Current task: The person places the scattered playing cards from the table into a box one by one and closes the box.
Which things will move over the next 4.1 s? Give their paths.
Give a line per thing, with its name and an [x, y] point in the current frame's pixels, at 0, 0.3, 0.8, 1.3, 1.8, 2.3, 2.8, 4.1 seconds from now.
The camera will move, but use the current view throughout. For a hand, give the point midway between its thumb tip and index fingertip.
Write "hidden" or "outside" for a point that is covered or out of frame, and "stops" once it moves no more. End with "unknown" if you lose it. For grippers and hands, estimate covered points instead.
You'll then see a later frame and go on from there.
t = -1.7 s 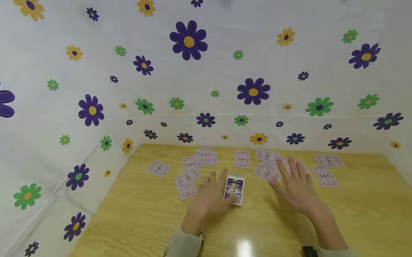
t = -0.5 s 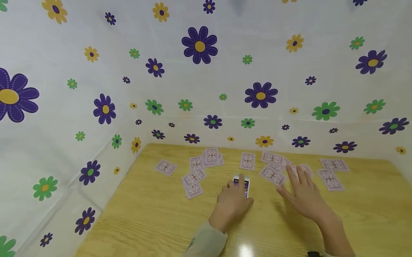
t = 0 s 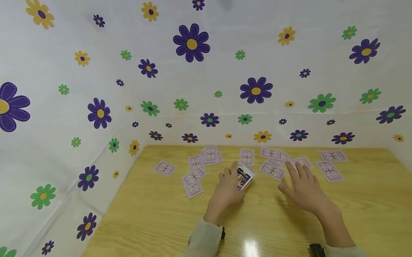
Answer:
purple playing card box: [243, 178] [236, 169] [223, 164] [224, 164] [223, 164] [224, 165] [227, 165] [243, 177]
pink-backed playing card: [272, 170] [272, 170] [271, 170] [276, 183] [283, 193] [284, 199] [285, 192] [265, 161]
left hand: [231, 174] [226, 167] [214, 163] [216, 164] [215, 164] [216, 165] [218, 165] [233, 174]
right hand: [271, 171] [272, 172] [264, 179] [271, 187] [272, 186] [274, 193] [274, 187] [265, 162]

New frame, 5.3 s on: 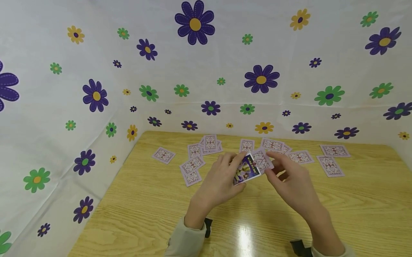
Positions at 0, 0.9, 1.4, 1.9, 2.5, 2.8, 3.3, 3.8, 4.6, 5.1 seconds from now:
purple playing card box: [245, 169] [247, 170] [247, 169] [242, 167] [235, 165] [233, 165] [229, 163] stops
pink-backed playing card: [330, 166] [330, 166] [330, 166] [330, 166] [330, 166] [329, 168] [329, 168] [331, 167] [327, 175] [324, 179]
left hand: [237, 166] [238, 166] [238, 166] [233, 163] [226, 161] [224, 161] [221, 159] stops
right hand: [256, 162] [251, 164] [249, 167] [253, 166] [295, 156] [309, 165] [310, 168] [308, 178] unknown

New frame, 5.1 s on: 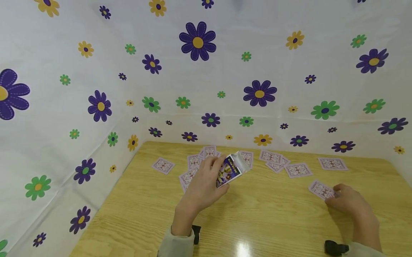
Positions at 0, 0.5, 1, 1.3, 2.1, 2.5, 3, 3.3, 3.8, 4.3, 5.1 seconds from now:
purple playing card box: [228, 171] [229, 172] [230, 172] [230, 172] [234, 175] [235, 175] [235, 176] [235, 175] [237, 176] [239, 179] [240, 179]
pink-backed playing card: [323, 191] [322, 193] [323, 193] [320, 193] [330, 169] [325, 161] [303, 154] [283, 159] [275, 163] [269, 168] [266, 174]
left hand: [219, 168] [221, 168] [221, 168] [221, 168] [226, 171] [226, 171] [226, 171] [227, 172] [228, 174] [231, 174] [232, 175]
right hand: [317, 191] [315, 196] [314, 193] [315, 189] [316, 171] [311, 164] [295, 158] [280, 162] [274, 164] [269, 165] [266, 168]

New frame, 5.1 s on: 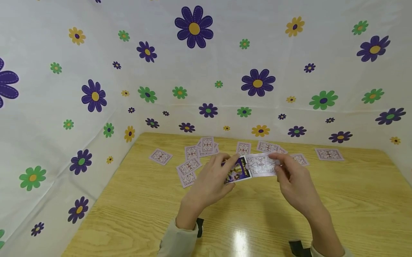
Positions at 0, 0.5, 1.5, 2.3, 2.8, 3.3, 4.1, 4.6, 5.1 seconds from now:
pink-backed playing card: [262, 165] [260, 165] [255, 167] [253, 167] hidden hidden hidden hidden hidden
right hand: [263, 160] [261, 159] [255, 162] [250, 165] [251, 165] [253, 164] [262, 160] [274, 157] [283, 157]

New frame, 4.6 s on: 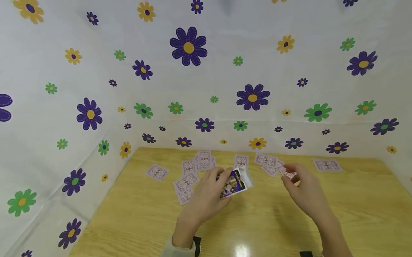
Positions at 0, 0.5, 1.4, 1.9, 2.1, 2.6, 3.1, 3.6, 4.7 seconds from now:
pink-backed playing card: [292, 171] [292, 171] [294, 174] [295, 175] [296, 175] [297, 173] [296, 164] [280, 166] [268, 170]
right hand: [272, 170] [281, 169] [283, 171] [285, 175] [286, 174] [293, 167] [293, 159] [279, 160] [270, 164]

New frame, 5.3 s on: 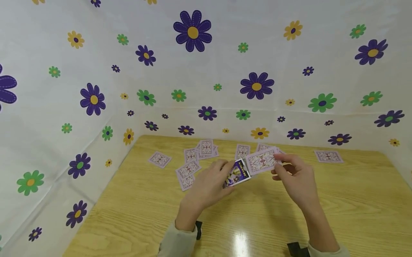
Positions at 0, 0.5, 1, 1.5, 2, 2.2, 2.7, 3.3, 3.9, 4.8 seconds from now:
pink-backed playing card: [262, 161] [258, 165] [254, 167] [252, 168] [252, 168] [252, 167] [250, 166] [249, 167] hidden hidden
right hand: [265, 159] [258, 161] [254, 163] [251, 164] [248, 166] [247, 166] [245, 167] [242, 170] stops

